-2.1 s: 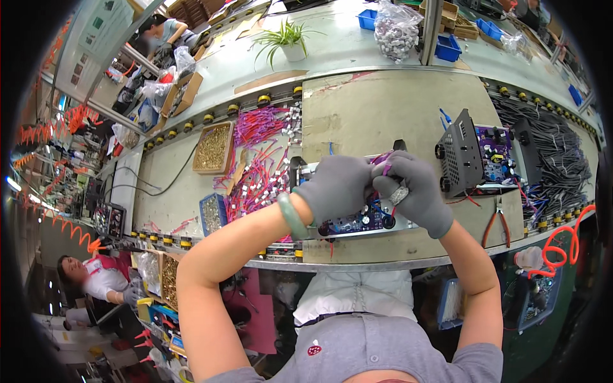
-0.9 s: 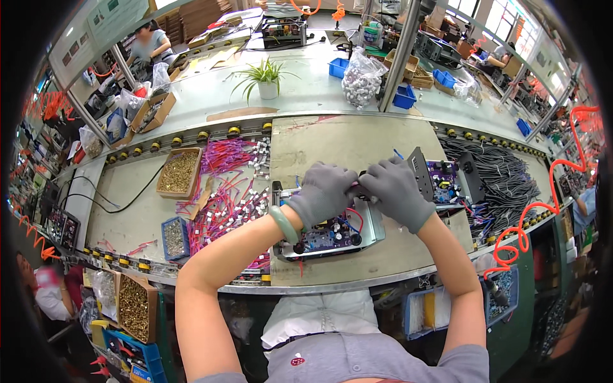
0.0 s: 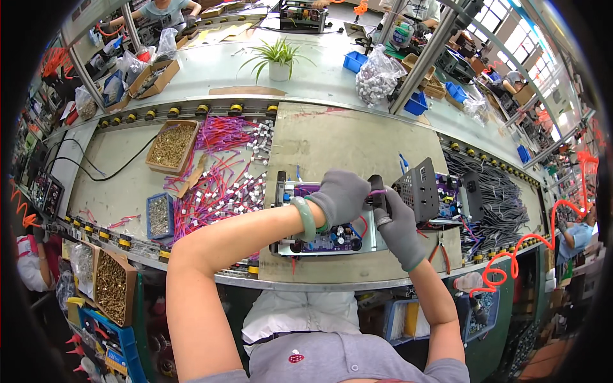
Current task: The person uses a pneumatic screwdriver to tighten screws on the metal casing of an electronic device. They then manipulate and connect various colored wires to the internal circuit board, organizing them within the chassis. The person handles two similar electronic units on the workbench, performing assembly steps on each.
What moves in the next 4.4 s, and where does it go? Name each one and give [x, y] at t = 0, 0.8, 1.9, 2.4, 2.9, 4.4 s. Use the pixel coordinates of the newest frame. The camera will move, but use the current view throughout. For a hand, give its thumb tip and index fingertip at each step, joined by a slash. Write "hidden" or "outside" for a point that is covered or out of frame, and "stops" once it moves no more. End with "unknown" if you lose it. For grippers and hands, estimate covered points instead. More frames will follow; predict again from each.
open metal chassis with purple circuit board: [326, 218] [326, 218] [326, 218] [326, 218] [326, 218] [294, 217]
open metal chassis with purple circuit board: [437, 196] [437, 196] [437, 196] [437, 196] [437, 196] [418, 201]
pink and purple wire with white connectors: [374, 193] [368, 193] [348, 194] [346, 195] [346, 194] hidden
left hand: [359, 200]/[357, 199] [354, 200]/[350, 199] [346, 192]/[338, 198] [345, 193]/[337, 199] [343, 195]/[336, 201] [356, 207]/[351, 199]
right hand: [377, 209]/[379, 188] [374, 208]/[378, 184] [366, 210]/[375, 184] [365, 210]/[372, 187] [365, 211]/[372, 186] [456, 211]/[453, 207]

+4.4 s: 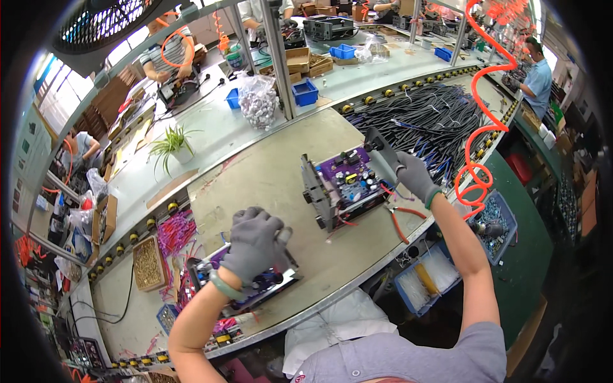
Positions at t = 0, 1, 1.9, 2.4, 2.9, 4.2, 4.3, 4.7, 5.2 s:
open metal chassis with purple circuit board: [243, 272] [180, 302] stops
open metal chassis with purple circuit board: [350, 182] [285, 223] [285, 223] [286, 223] [287, 223] [286, 230] stops
left hand: [286, 233]/[280, 228] [239, 251]/[241, 240] [245, 249]/[243, 244] [244, 250]/[244, 246] [245, 251]/[245, 246] [265, 218]/[263, 201] [287, 212]/[283, 196] [286, 210]/[282, 204] [283, 220]/[280, 212]
right hand: [396, 162]/[392, 160] [280, 180]/[274, 175] [284, 186]/[278, 187] [294, 182]/[293, 181] [292, 187]/[291, 189] [302, 217]/[298, 214] [294, 206]/[289, 203] [293, 214]/[292, 210] [300, 210]/[302, 213]

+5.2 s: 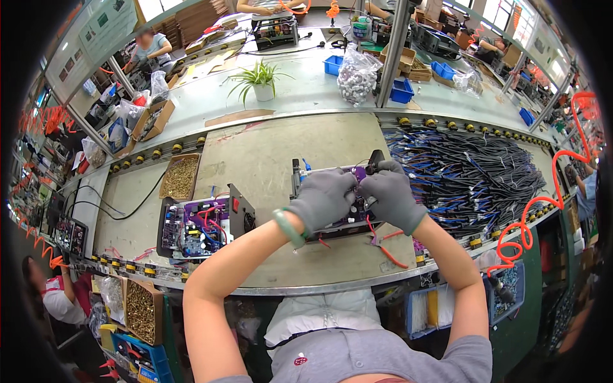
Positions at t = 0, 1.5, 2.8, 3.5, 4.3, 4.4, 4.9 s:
thin red and black lead with white plug: [300, 247] [300, 247] [300, 247] [300, 247] [322, 257] [316, 252] [303, 243]
left hand: [348, 193]/[347, 184] [329, 260]/[332, 250] [363, 252]/[363, 232] [366, 256]/[368, 239] [308, 246]/[306, 242] [314, 257]/[319, 259] [295, 252]/[289, 253]
right hand: [368, 191]/[368, 194] [382, 239]/[369, 233] [373, 191]/[371, 190] [373, 195]/[375, 191] [335, 274]/[336, 270] [322, 280]/[324, 276] [326, 255]/[319, 244]

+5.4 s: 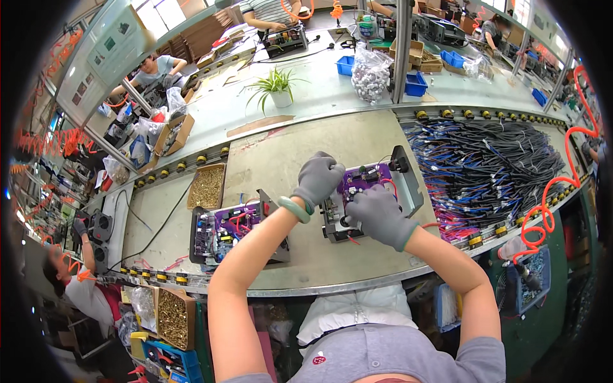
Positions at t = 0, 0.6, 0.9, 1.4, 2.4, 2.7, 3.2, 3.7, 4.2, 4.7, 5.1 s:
thin red and black lead with white plug: [339, 195] [331, 200] [335, 195] [329, 185] [330, 193] [330, 192] [329, 193] [340, 186] [337, 181] [334, 185] [331, 187]
left hand: [341, 165]/[335, 168] [337, 167]/[333, 174] [335, 171]/[327, 177] [322, 185]/[326, 172] [327, 187]/[322, 181] [328, 204]/[330, 195] [325, 206]/[329, 199] [340, 175]/[333, 170] [334, 179]/[334, 178] [328, 188]/[323, 185] [325, 190]/[325, 195]
right hand: [360, 216]/[351, 210] [344, 216]/[331, 205] [342, 205]/[342, 192] [335, 189]/[329, 187] [339, 190]/[335, 187] [336, 185]/[337, 189] [333, 189]/[333, 192] [344, 186]/[344, 185] [343, 181]/[340, 175] [346, 185]/[343, 182] [344, 194]/[342, 190]

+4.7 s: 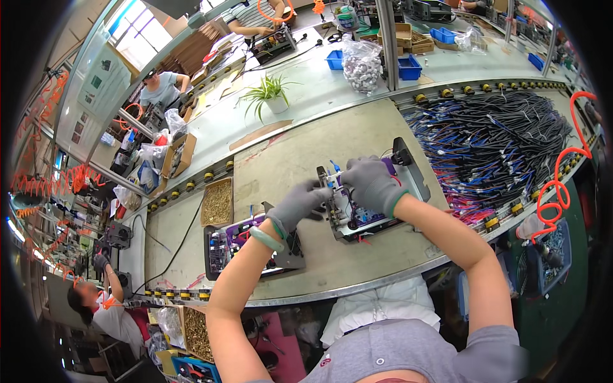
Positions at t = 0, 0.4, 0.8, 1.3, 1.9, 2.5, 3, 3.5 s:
open metal chassis with purple circuit board: [252, 245] [252, 245] [252, 245] [252, 245] [269, 244] [291, 237] stops
open metal chassis with purple circuit board: [373, 192] [373, 192] [373, 192] [377, 194] [408, 175] [436, 165] [420, 181] [373, 195]
pink and purple wire with white connectors: hidden hidden hidden hidden hidden [266, 247] [222, 253] [346, 160]
left hand: [332, 190]/[328, 187] [329, 192]/[331, 196] [330, 192]/[331, 195] [205, 235]/[203, 233] [228, 229]/[245, 226] [267, 256]/[266, 251] [226, 253]/[228, 253] [346, 174]/[344, 170]
right hand: [351, 184]/[348, 181] [350, 193]/[348, 189] [346, 198]/[346, 194] [403, 147]/[401, 133] [445, 128]/[436, 123] [466, 122]/[465, 123] [454, 136]/[453, 132] [405, 151]/[408, 151]

